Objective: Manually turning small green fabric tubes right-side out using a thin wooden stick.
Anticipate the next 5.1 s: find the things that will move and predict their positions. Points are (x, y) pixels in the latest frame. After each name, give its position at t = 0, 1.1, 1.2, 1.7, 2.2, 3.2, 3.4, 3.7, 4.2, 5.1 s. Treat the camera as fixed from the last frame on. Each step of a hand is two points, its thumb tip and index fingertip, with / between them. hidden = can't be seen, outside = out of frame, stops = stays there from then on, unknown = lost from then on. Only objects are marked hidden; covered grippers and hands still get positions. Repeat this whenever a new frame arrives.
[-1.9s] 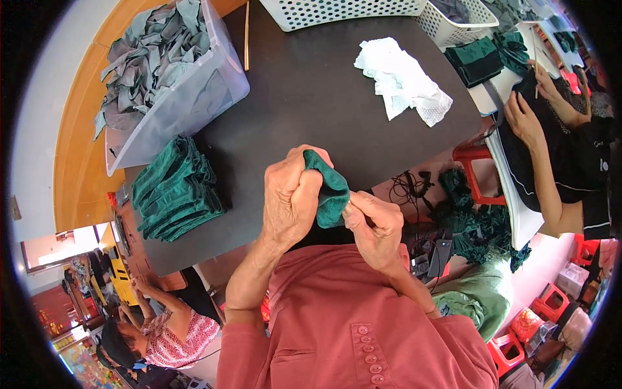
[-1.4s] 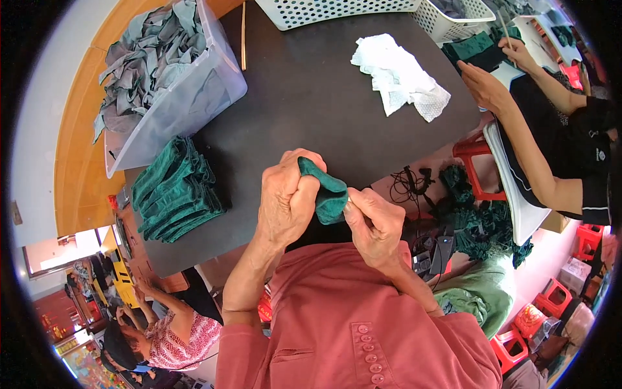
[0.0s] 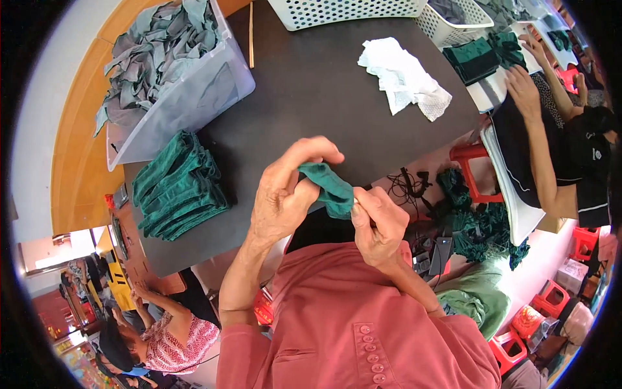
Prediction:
green velvet fabric tube: (332, 190) (325, 186) (322, 194) (331, 190) (329, 189) (345, 193) (350, 184) (342, 182) (344, 192) (339, 198)
left hand: (312, 182)/(332, 156) (306, 172)/(324, 172) (306, 172)/(322, 172) (318, 177)/(334, 171) (314, 167)/(335, 165) (332, 182)/(338, 183) (331, 185)/(347, 160) (328, 197)/(322, 148) (330, 186)/(345, 177) (316, 186)/(328, 183)
right hand: (353, 202)/(352, 186) (340, 205)/(338, 188) (336, 213)/(328, 201) (348, 205)/(335, 202) (343, 206)/(336, 196) (354, 198)/(354, 181) (360, 193)/(363, 174) (357, 196)/(360, 178) (355, 199)/(358, 181) (355, 200)/(351, 185)

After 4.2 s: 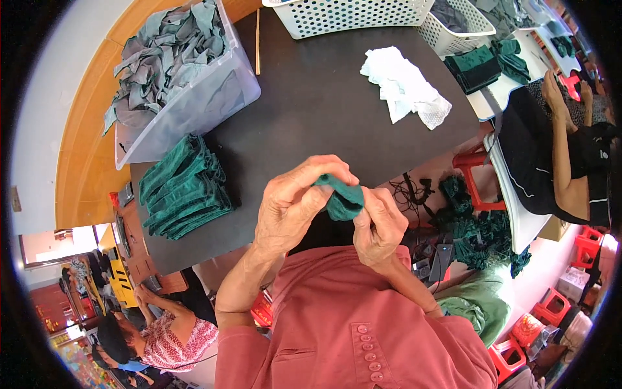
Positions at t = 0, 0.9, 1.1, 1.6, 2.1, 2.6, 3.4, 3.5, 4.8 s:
green velvet fabric tube: (343, 196) (339, 203) (343, 204) (344, 203) (344, 203) (343, 198) (326, 188) (324, 186) (326, 192)
thin wooden stick: hidden hidden hidden hidden hidden (356, 249) (350, 139) (349, 139) (347, 156)
left hand: (330, 191)/(345, 183) (317, 190)/(329, 188) (327, 191)/(330, 193) (327, 187)/(325, 193) (329, 190)/(327, 193) (328, 181)/(332, 172) (313, 179)/(317, 177) (311, 172)/(314, 173) (306, 156)/(312, 141)
right hand: (355, 204)/(357, 187) (355, 204)/(351, 190) (357, 201)/(354, 188) (359, 198)/(357, 184) (356, 198)/(354, 192) (354, 199)/(336, 205) (323, 142)/(315, 144) (323, 142)/(315, 145) (311, 166)/(312, 143)

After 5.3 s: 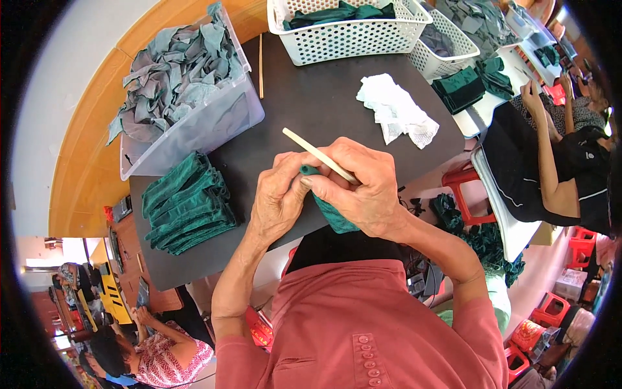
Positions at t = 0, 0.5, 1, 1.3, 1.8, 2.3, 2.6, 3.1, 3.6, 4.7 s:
green velvet fabric tube: (330, 208) (336, 193) (309, 152) (307, 156) (291, 155) (334, 152) (332, 149) (335, 148) (337, 144) (303, 164)
thin wooden stick: (340, 171) (341, 148) (370, 130) (337, 142) (335, 133) (384, 173) (398, 180) (396, 175) (398, 171) (331, 186)
left hand: (315, 175)/(319, 160) (306, 168)/(303, 167) (299, 187)/(292, 173) (297, 192)/(285, 175) (265, 197)/(269, 176) (310, 167)/(309, 158) (308, 163)/(308, 162) (312, 161)/(310, 159) (318, 161)/(317, 156) (289, 157)/(311, 149)
right hand: (314, 181)/(311, 158) (316, 148)/(315, 143) (350, 127)/(347, 109) (340, 144)/(324, 126) (331, 140)/(327, 123) (374, 176)/(369, 160) (380, 181)/(379, 175) (374, 175)/(384, 176) (371, 171)/(383, 172) (336, 196)/(332, 182)

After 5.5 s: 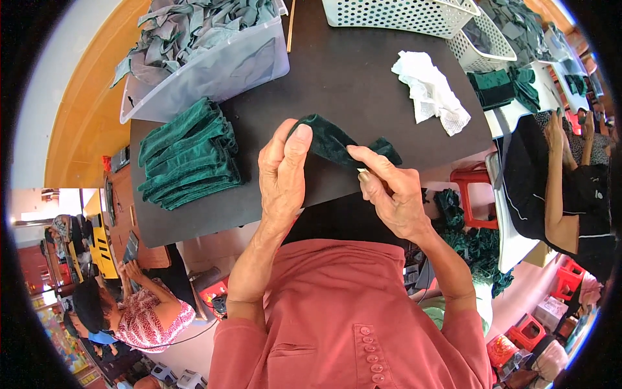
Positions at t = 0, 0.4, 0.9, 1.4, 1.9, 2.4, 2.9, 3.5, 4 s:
green velvet fabric tube: (338, 145) (337, 150) (341, 152) (334, 150) (331, 142) (325, 136) (332, 154) (330, 159) (321, 157)
thin wooden stick: (363, 171) (362, 174) (364, 173) (358, 169) (355, 171) (358, 178) (360, 206) (354, 180) (352, 175)
left hand: (302, 124)/(312, 135) (302, 137)/(307, 143) (310, 127)/(324, 142) (306, 129)/(316, 135) (316, 137)/(316, 153) (331, 143)/(327, 153) (304, 128)/(323, 122) (324, 127)/(325, 123) (301, 123)/(314, 141)
right hand: (363, 177)/(353, 147) (364, 180)/(351, 152) (364, 176)/(355, 151) (359, 177)/(349, 146) (352, 176)/(343, 149) (361, 176)/(345, 150) (360, 183)/(332, 176) (353, 175)/(342, 174) (355, 180)/(349, 160)

